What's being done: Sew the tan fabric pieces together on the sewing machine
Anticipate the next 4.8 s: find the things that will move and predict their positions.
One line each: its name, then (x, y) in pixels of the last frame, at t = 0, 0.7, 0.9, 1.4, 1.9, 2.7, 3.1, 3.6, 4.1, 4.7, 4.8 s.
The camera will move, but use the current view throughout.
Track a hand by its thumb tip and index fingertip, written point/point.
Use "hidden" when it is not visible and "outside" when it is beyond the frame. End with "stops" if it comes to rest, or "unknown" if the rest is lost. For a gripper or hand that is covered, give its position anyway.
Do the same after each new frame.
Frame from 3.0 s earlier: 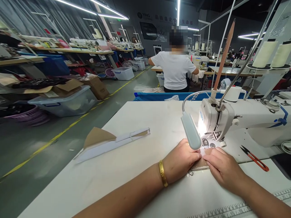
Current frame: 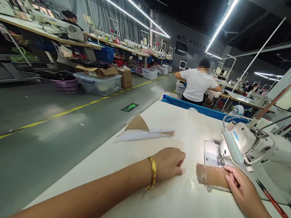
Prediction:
sheer pale fabric piece: (182, 179) (171, 177) (170, 173) (210, 177) (213, 185) (229, 178) (229, 177) (228, 176) outside (231, 177) (233, 176)
left hand: (182, 172)/(175, 168) (177, 165)/(172, 166) (174, 162)/(170, 167) (202, 176)/(202, 181) (196, 172)/(202, 171) (221, 170)/(218, 175) (221, 166)/(216, 176) (217, 164)/(214, 172) outside (226, 175)/(219, 180) (229, 183)/(225, 186)
right hand: (228, 176)/(224, 170) (229, 178)/(225, 173) (229, 180)/(223, 175) (219, 183)/(214, 173) (250, 198)/(243, 186) (239, 176)/(238, 179) (242, 170)/(244, 181) (240, 171)/(238, 174) outside/(241, 186) (237, 176)/(240, 178) (235, 179)/(237, 179)

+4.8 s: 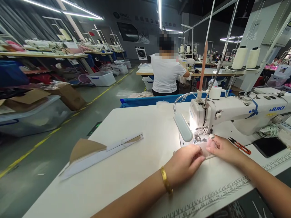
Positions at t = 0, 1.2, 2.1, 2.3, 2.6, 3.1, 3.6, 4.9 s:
sheer pale fabric piece: (205, 150) (194, 155) (193, 154) (194, 155) (197, 155) (197, 155) (194, 155) (194, 155)
left hand: (200, 158)/(198, 161) (195, 157)/(190, 158) (190, 151)/(190, 146) (191, 150)/(193, 149) (196, 156)/(202, 158) (198, 157)/(202, 158) (193, 155)/(196, 152) (193, 152)/(192, 149)
right hand: (208, 150)/(210, 149) (214, 163)/(210, 163) (205, 179)/(206, 186) (206, 179)/(207, 186) (207, 178)/(209, 185) (207, 178)/(209, 186) (202, 171)/(205, 178) (201, 154)/(195, 155)

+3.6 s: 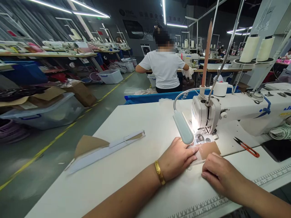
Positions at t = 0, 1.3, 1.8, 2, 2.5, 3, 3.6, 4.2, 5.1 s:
left hand: (196, 155)/(198, 152) (195, 151)/(194, 148) (195, 151)/(194, 149) (194, 151)/(194, 149) (193, 151)/(195, 154) (194, 154)/(196, 158) (196, 157)/(195, 164) (196, 156)/(197, 164) (195, 152)/(195, 156)
right hand: (204, 172)/(207, 179) (204, 154)/(198, 154) (205, 154)/(197, 154) (204, 154)/(196, 153) (204, 154)/(201, 159) (204, 153)/(202, 159) (207, 154)/(203, 159) (206, 154)/(201, 158) (207, 151)/(202, 155)

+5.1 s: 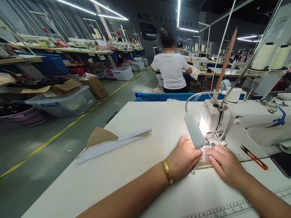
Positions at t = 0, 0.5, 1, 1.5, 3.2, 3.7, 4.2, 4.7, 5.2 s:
sheer pale fabric piece: (203, 156) (203, 155) (203, 155) (203, 152) (180, 101) hidden hidden hidden hidden
sheer pale fabric piece: hidden hidden hidden hidden hidden (177, 165) (191, 163) (201, 174) (206, 162)
left hand: (200, 156)/(200, 160) (200, 158)/(199, 168) (199, 162)/(197, 170) (200, 154)/(199, 161) (189, 114)/(189, 109) (174, 157)/(171, 163) (184, 158)/(189, 157) (205, 176)/(203, 180) (197, 162)/(192, 167)
right hand: (212, 156)/(207, 160) (212, 164)/(204, 167) (214, 164)/(204, 168) (211, 157)/(204, 159) (213, 151)/(209, 149) (214, 152)/(209, 152) (205, 165)/(201, 158) (227, 197)/(219, 166) (213, 153)/(216, 161)

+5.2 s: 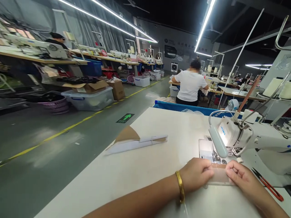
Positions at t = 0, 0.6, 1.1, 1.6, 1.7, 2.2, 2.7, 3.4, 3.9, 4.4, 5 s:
sheer pale fabric piece: (219, 176) (220, 171) (223, 172) (209, 171) (209, 170) (209, 171) (209, 172) (207, 173) (212, 173) (211, 174) (210, 174)
left hand: (210, 174)/(206, 178) (211, 166)/(206, 176) (209, 191)/(213, 186) (220, 154)/(213, 168) (221, 162)/(212, 168) (207, 165)/(209, 159) (207, 160)/(212, 167) (202, 164)/(210, 168) (209, 170)/(211, 179) (206, 171)/(213, 176) (209, 172)/(210, 180)
right hand: (226, 167)/(228, 177) (232, 162)/(235, 172) (236, 175)/(237, 173) (241, 184)/(230, 173) (239, 187)/(232, 182) (219, 214)/outside (222, 207)/(221, 216) (219, 209)/outside (220, 210)/outside (222, 213)/outside (223, 214)/outside

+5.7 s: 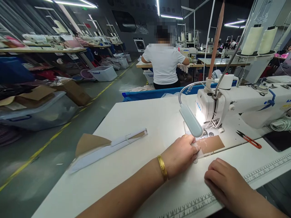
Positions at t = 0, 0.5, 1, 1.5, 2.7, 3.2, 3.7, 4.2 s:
left hand: (193, 153)/(192, 158) (198, 156)/(194, 154) (200, 151)/(199, 146) (200, 146)/(198, 142) (198, 147)/(197, 144) (198, 146)/(197, 144) (198, 146)/(197, 144) (198, 147)/(201, 152)
right hand: (210, 177)/(209, 185) (210, 165)/(206, 168) (211, 150)/(202, 150) (212, 148)/(203, 149) (213, 148)/(201, 147) (212, 148)/(202, 148) (211, 147)/(201, 147) (210, 146)/(202, 147)

